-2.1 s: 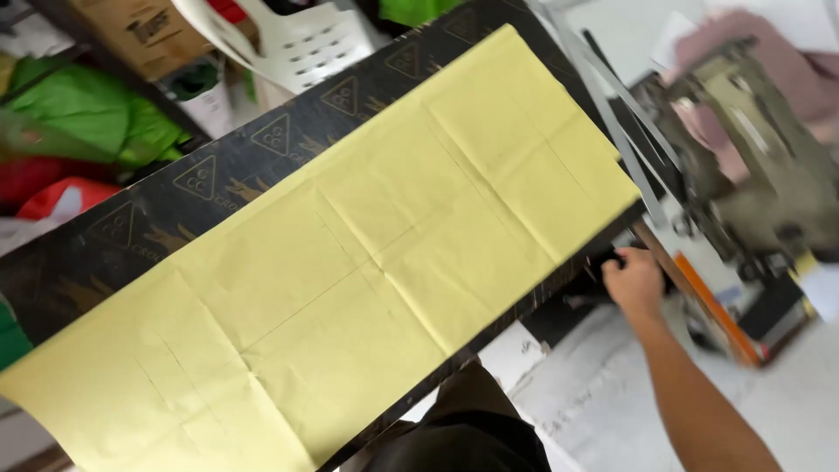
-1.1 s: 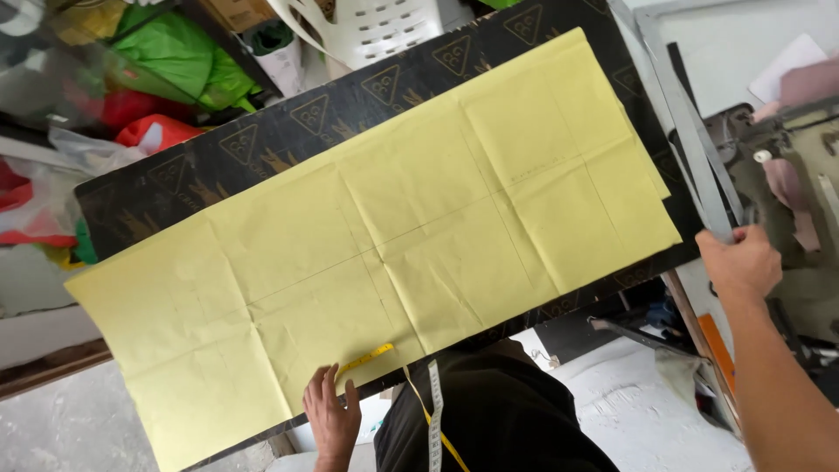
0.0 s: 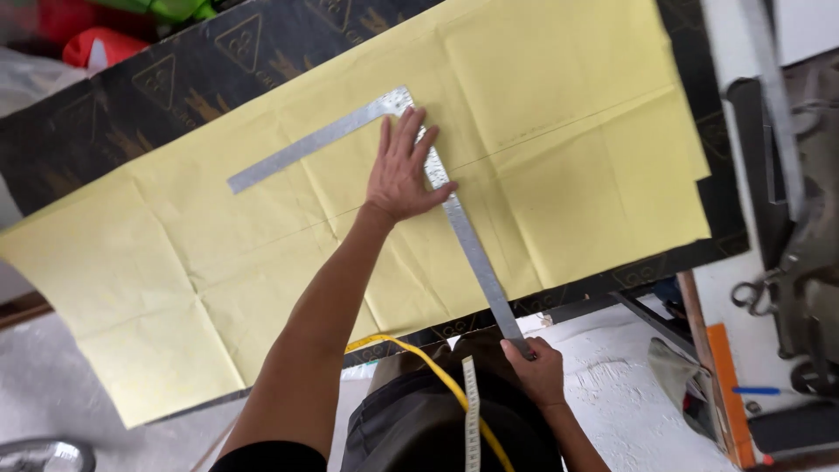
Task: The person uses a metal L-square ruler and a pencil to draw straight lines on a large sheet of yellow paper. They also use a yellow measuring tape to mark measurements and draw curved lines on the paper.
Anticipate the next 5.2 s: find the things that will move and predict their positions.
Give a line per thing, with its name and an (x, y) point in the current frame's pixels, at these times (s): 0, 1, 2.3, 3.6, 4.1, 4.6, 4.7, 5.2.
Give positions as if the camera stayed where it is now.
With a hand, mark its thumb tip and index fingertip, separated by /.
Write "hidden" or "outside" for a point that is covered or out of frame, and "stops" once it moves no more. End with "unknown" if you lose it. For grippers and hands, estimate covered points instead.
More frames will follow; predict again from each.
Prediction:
metal L-square ruler: (442, 184) (458, 163) (457, 149) stops
orange pencil: hidden (566, 334) (490, 152) stops
left hand: (458, 185)/(437, 130) (467, 177)/(441, 109) stops
right hand: (505, 345)/(519, 365) (576, 313)/(555, 317) (483, 146)/(477, 146) (484, 149)/(477, 152) (482, 149)/(477, 151) (482, 151)/(477, 153) stops

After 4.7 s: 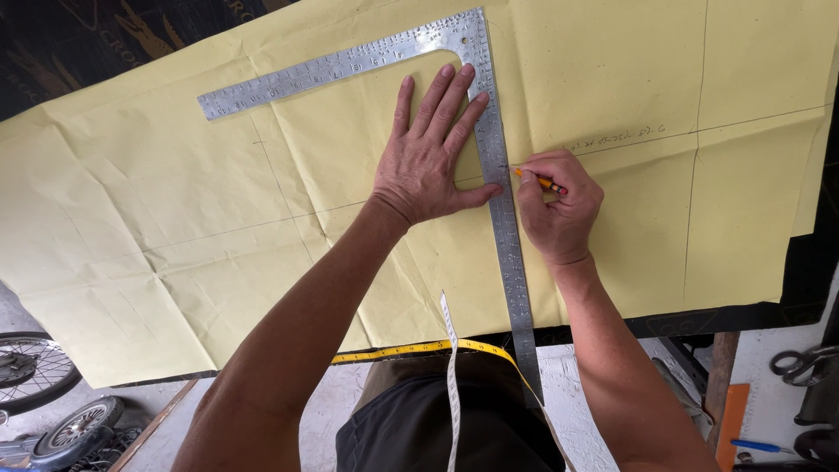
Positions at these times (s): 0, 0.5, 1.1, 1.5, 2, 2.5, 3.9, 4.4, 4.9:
metal L-square ruler: (494, 155) (495, 155) (494, 158) (494, 162) (493, 162) (494, 163) (493, 164) (503, 163) (511, 153)
orange pencil: (536, 180) (541, 180) (551, 175) (566, 116) (527, 24) outside (500, 60) hidden hidden
left hand: (505, 184)/(486, 92) (504, 186)/(485, 93) (505, 189)/(486, 93) (500, 193)/(488, 93) (501, 192)/(491, 93) (501, 191)/(485, 92) (500, 193)/(489, 92) (506, 195)/(492, 95) (298, 309)/(269, 287)
right hand: (532, 172)/(523, 173) (536, 173)/(529, 173) (546, 165)/(539, 160) (559, 113)/(554, 106) (515, 34)/(510, 24) outside (507, 56)/(506, 56) (517, 365)/(547, 352) (528, 383)/(543, 385)

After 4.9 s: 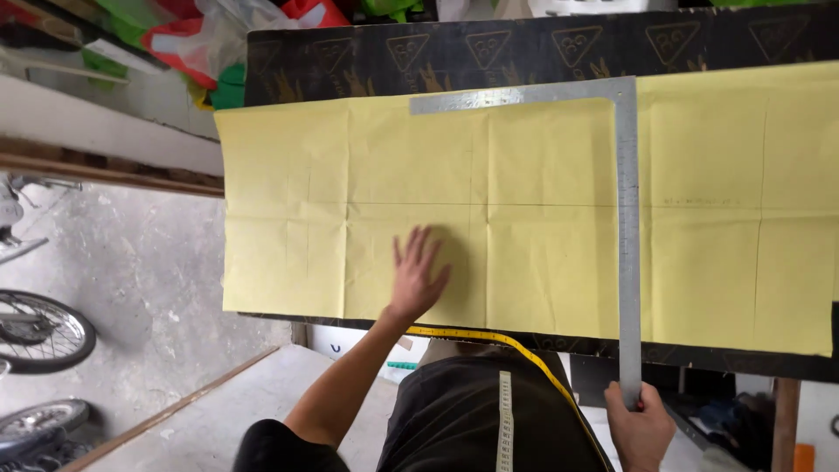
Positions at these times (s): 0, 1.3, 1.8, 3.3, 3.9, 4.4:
metal L-square ruler: (628, 197) (380, 253) stops
left hand: (452, 264)/(443, 239) (391, 254)/(344, 249) (387, 255)/(340, 250) (402, 254)/(341, 246) stops
right hand: (616, 385)/(627, 392) (544, 282)/(537, 268) (543, 278)/(536, 266) (541, 280)/(535, 266) (539, 278)/(532, 264) (463, 227)/(461, 233)

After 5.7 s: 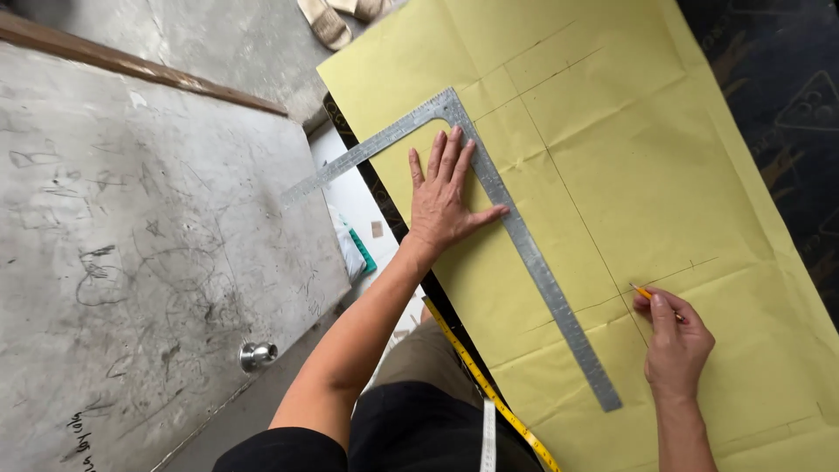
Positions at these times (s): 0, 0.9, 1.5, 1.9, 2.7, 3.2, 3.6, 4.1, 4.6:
metal L-square ruler: (503, 201) (495, 171) (485, 209) (533, 198) (619, 176) (629, 177) (607, 176) (604, 179) (587, 136)
orange pencil: (649, 296) (471, 90) (626, 350) (668, 350) (762, 360) (758, 358) (753, 362) (755, 360) (581, 103)
left hand: (508, 209)/(472, 139) (512, 201)/(474, 132) (496, 227)/(450, 161) (532, 204)/(503, 133) (582, 172)/(549, 106) (583, 170)/(554, 105) (583, 173)/(547, 105) (586, 174)/(549, 104) (576, 178)/(547, 104)
right hand: (657, 296)/(650, 290) (464, 91)/(460, 83) (587, 360)/(614, 340) (619, 359)/(650, 353) (714, 351)/(740, 349) (707, 351)/(737, 350) (704, 352)/(732, 352) (718, 363)/(731, 354) (589, 111)/(585, 108)

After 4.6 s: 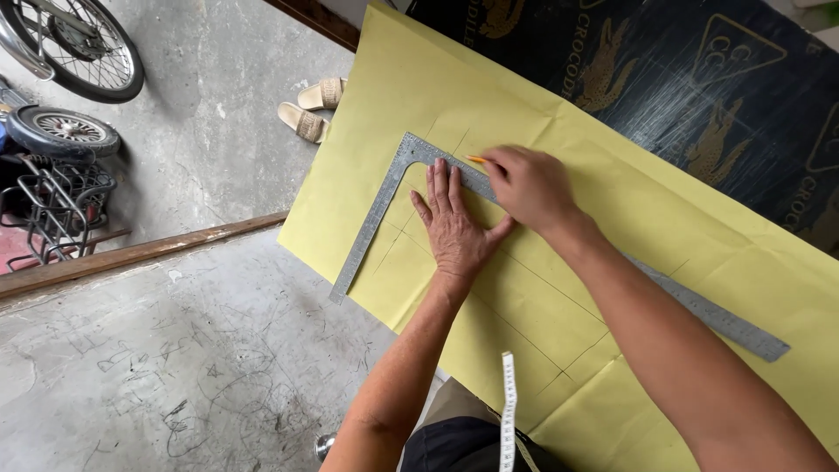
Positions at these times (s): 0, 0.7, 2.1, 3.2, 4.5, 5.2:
metal L-square ruler: (492, 190) (526, 211) (505, 217) (526, 210) stops
orange pencil: (478, 160) (713, 272) (674, 316) outside hidden hidden
curved metal ruler: hidden hidden hidden outside outside (786, 339)
left hand: (517, 216)/(456, 167) (516, 212)/(452, 165) (495, 223)/(459, 165) (536, 425)/(531, 392) (732, 462)/(742, 450) (720, 311)/(658, 266)
right hand: (488, 164)/(485, 161) (727, 289)/(719, 268) (682, 336)/(682, 317) outside outside outside

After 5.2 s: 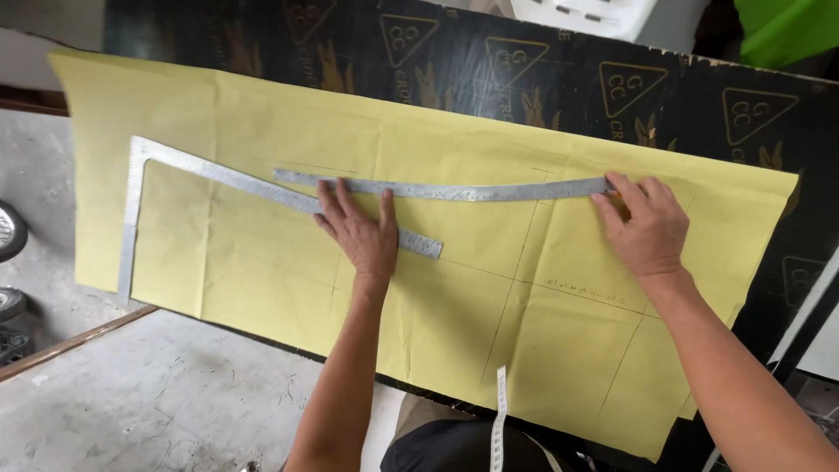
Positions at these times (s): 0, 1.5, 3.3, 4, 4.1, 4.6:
orange pencil: hidden hidden (596, 167) (462, 172) (530, 172) (563, 201)
curved metal ruler: (446, 193) (439, 183) (441, 185) (433, 185) (428, 186) (434, 189)
left hand: (387, 192)/(339, 180) (403, 181)/(333, 172) (402, 185)/(329, 177) (408, 190)/(334, 176) (407, 188)/(331, 177) (380, 201)/(329, 179)
right hand: (596, 196)/(609, 175) (599, 183)/(612, 168) (571, 171)/(560, 147) (462, 173)/(476, 180) (542, 173)/(551, 180) (556, 218)/(562, 192)

